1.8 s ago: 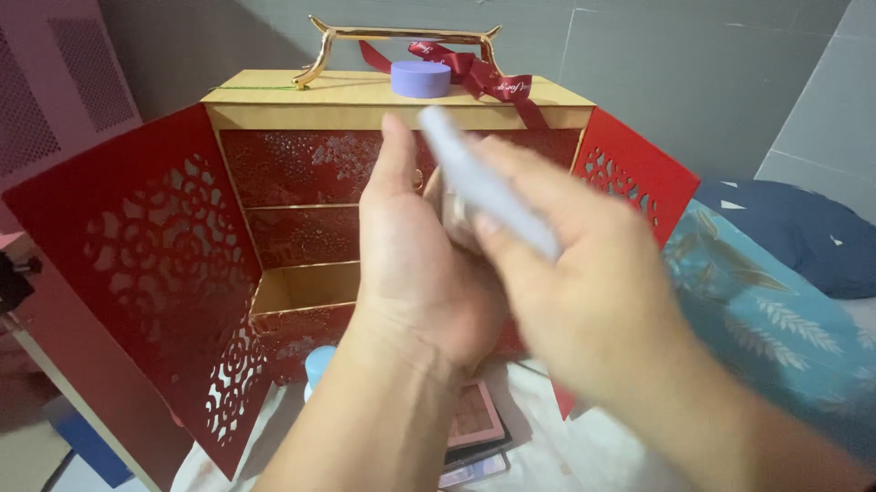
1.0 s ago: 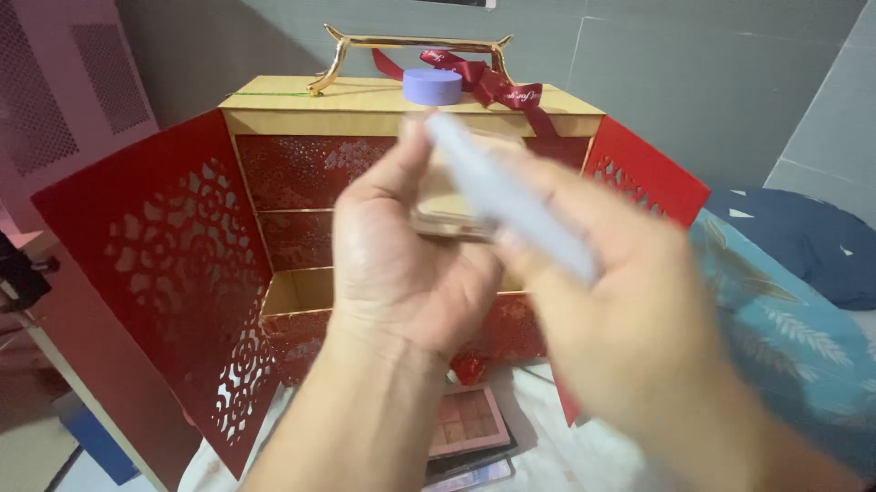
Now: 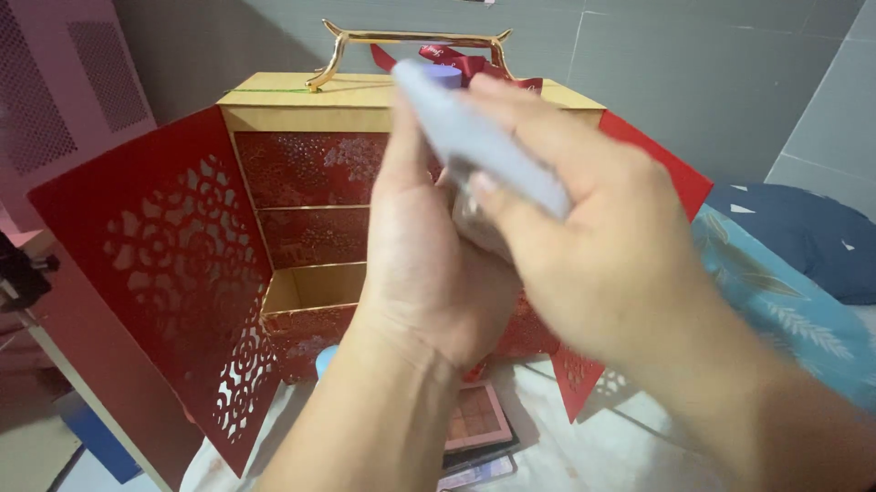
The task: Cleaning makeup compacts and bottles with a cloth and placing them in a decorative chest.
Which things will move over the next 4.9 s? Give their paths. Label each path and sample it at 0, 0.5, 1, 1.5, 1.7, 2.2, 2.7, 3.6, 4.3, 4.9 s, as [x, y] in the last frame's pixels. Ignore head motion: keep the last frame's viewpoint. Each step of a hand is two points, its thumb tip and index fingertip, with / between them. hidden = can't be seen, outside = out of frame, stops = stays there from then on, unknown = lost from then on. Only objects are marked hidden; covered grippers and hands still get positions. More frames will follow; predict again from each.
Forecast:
light grey-blue cloth: [479, 141] [563, 158] [425, 254] [541, 147] [494, 187] [539, 174] [500, 230] [482, 201] [501, 224] [483, 215]
pink compact with beige base: [476, 216] [493, 186] [487, 181] [495, 192] [469, 215] [513, 224] [476, 167] hidden [431, 174] [437, 199]
left hand: [392, 90]/[510, 89] [459, 140]/[494, 127] [372, 123]/[458, 142] [368, 104]/[502, 103] [384, 118]/[506, 123] [405, 139]/[540, 139] [399, 143]/[514, 149] [386, 141]/[495, 140] [331, 121]/[437, 117] [407, 161]/[439, 139]
right hand: [482, 191]/[467, 98] [544, 173]/[530, 148] [458, 282]/[417, 185] [544, 192]/[527, 143] [483, 214]/[467, 132] [530, 201]/[515, 148] [491, 260]/[473, 182] [470, 229]/[454, 159] [493, 236]/[485, 190] [458, 173]/[435, 158]

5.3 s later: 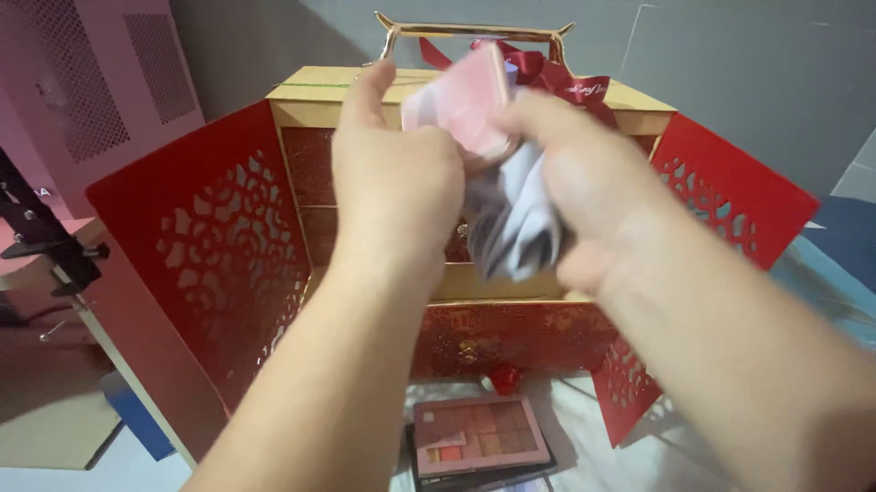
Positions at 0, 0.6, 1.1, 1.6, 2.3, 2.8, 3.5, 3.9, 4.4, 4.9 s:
light grey-blue cloth: [515, 212] [474, 105] [541, 152] [537, 173] [614, 359] [613, 356] [579, 334] [693, 261] [561, 450] [533, 425]
pink compact with beige base: [463, 107] [370, 91] [439, 103] [448, 95] [449, 106] stops
round purple jar: [512, 74] [517, 80] [519, 83] [529, 107] stops
pink eyeshadow palette with black back: [478, 435] [478, 435] [478, 435] [478, 435] [478, 435] [528, 441] [599, 169] [644, 275] [505, 432] [473, 437]
left hand: [435, 146]/[384, 66] [354, 107]/[363, 101] [427, 98]/[431, 111] [430, 94]/[429, 104] [510, 463]/[514, 393] [540, 485]/[523, 397] [508, 145]/[637, 164] [608, 215]/[674, 250] [488, 460]/[500, 402] [434, 309]/[446, 314]
right hand: [499, 109]/[476, 119] [458, 78]/[451, 52] [524, 148]/[511, 131] [524, 169]/[516, 152] [604, 324]/[589, 312] [606, 322]/[589, 311] [565, 370]/[529, 274] [681, 209]/[676, 149] [558, 427]/[548, 418] [457, 308]/[451, 316]

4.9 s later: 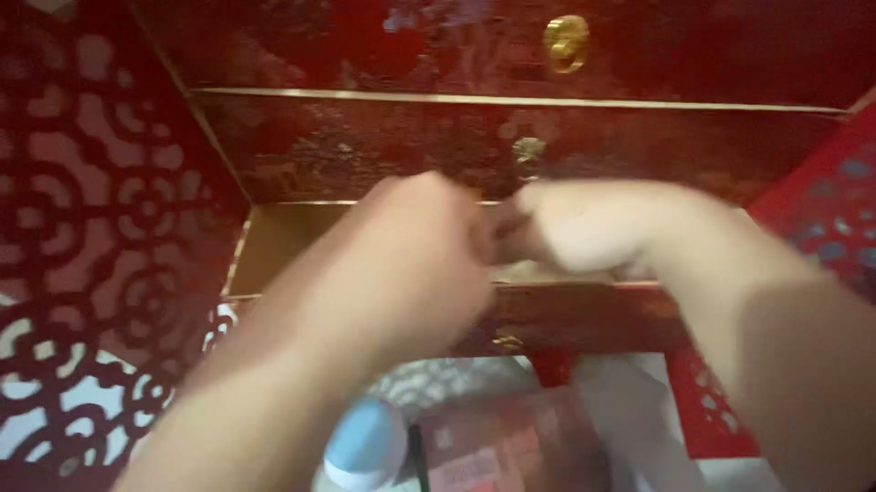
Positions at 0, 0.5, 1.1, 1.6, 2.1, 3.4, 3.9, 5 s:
round black jar: hidden hidden [471, 253] [572, 212] [593, 411] [650, 437] stops
foundation bottle with dark cap: hidden hidden [402, 258] [369, 218] [567, 316] [463, 414] stops
left hand: [470, 286]/[489, 285] [411, 338]/[368, 303] [416, 334]/[375, 278] [404, 273]/[383, 262] outside/[758, 399] [328, 291]/[322, 302] [337, 299]/[347, 276] [663, 389]/[621, 243]
right hand: [495, 254]/[481, 259] [439, 286]/[426, 280] [426, 242]/[412, 253] [635, 194]/[522, 168] outside/[594, 456] [405, 252]/[383, 258] [402, 245]/[392, 255] outside

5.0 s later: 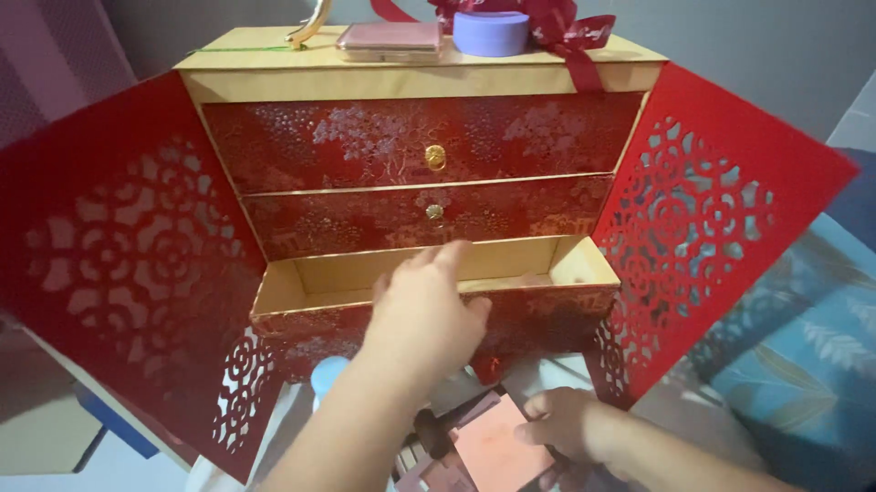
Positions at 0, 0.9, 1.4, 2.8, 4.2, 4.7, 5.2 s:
light grey-blue cloth: hidden hidden hidden outside [712, 21] [646, 117] [490, 188]
square peach compact: [501, 446] hidden hidden [512, 477] stops
tall pink bottle: hidden hidden [553, 280] [519, 352] [809, 170] [626, 413] [532, 390]
left hand: [479, 302]/[456, 235] [522, 357]/[515, 289] [522, 370]/[519, 311] [469, 317]/[480, 318] outside/[848, 181] [729, 217]/[703, 281] [496, 171]/[568, 189]
right hand: [520, 433]/[522, 445] [503, 294]/[501, 292] [499, 306]/[502, 322] [545, 369]/[548, 374] outside [738, 93]/[680, 93] [538, 311]/[549, 235]

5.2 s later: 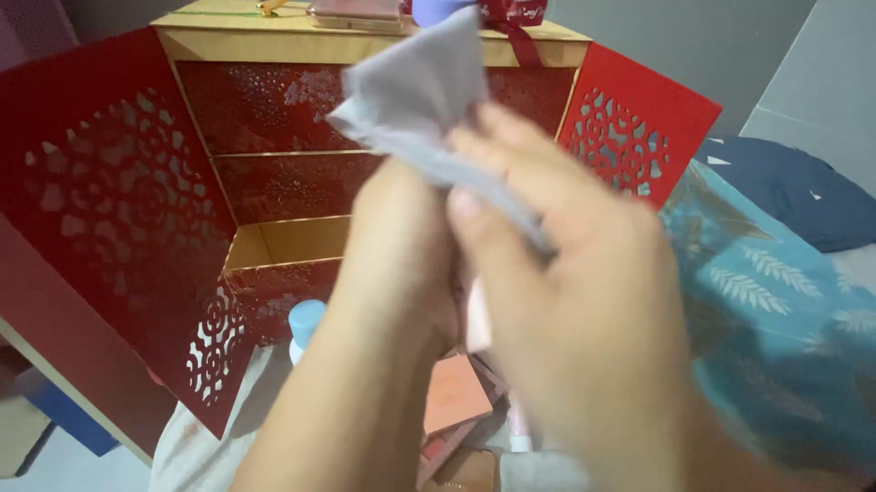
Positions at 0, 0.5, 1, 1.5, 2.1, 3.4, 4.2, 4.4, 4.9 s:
light grey-blue cloth: hidden hidden [466, 159] hidden [621, 228] [428, 267] [524, 151] [608, 39] hidden
tall pink bottle: [475, 307] [491, 287] [438, 207] [472, 217] [487, 209] [682, 134] [498, 79] [568, 229] [568, 218]
left hand: [436, 114]/[498, 132] [387, 69]/[484, 83] [368, 113]/[451, 115] [416, 72]/[455, 114] [557, 149]/[509, 127] [735, 172]/[644, 109] [469, 148]/[527, 166] [537, 159]/[583, 180] [559, 173]/[630, 254]
right hand: [465, 196]/[474, 143] [450, 150]/[443, 34] [456, 203]/[429, 110] outside [624, 133]/[574, 137] [554, 163]/[479, 189] [515, 205]/[512, 154] [586, 106]/[591, 74] [639, 56]/[582, 79]

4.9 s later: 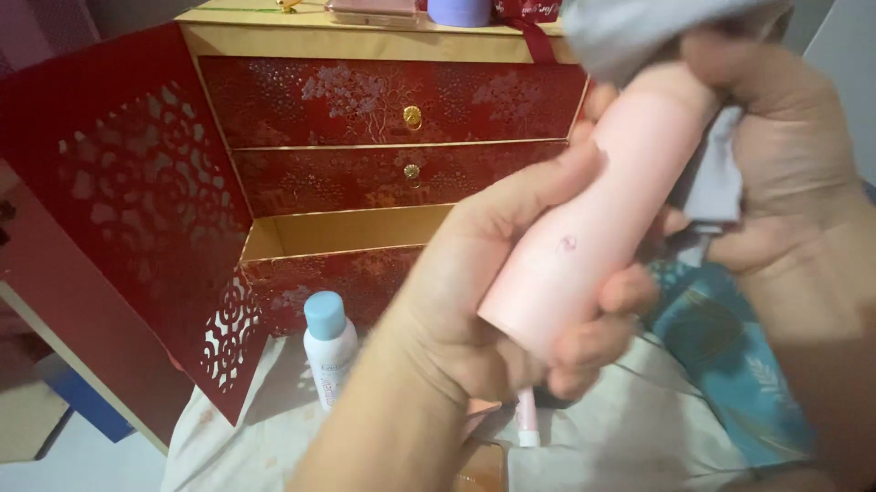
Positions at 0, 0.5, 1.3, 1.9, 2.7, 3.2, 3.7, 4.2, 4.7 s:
light grey-blue cloth: [684, 68] [679, 42] [741, 165] [522, 344] [502, 412] stops
tall pink bottle: [602, 212] [623, 167] [663, 149] [577, 150] [609, 148] [577, 140] [516, 127] [524, 136] [550, 140]
left hand: [595, 167]/[665, 249] [655, 227]/[593, 209] [696, 247]/[659, 243] [610, 93]/[629, 181] [613, 78]/[642, 189] [583, 101]/[599, 219] [563, 162]/[512, 210] [566, 163]/[520, 219] [574, 140]/[560, 240]
right hand: [676, 51]/[615, 74] [633, 40]/[614, 54] [705, 5]/[674, 21] [527, 276]/[526, 273] unknown

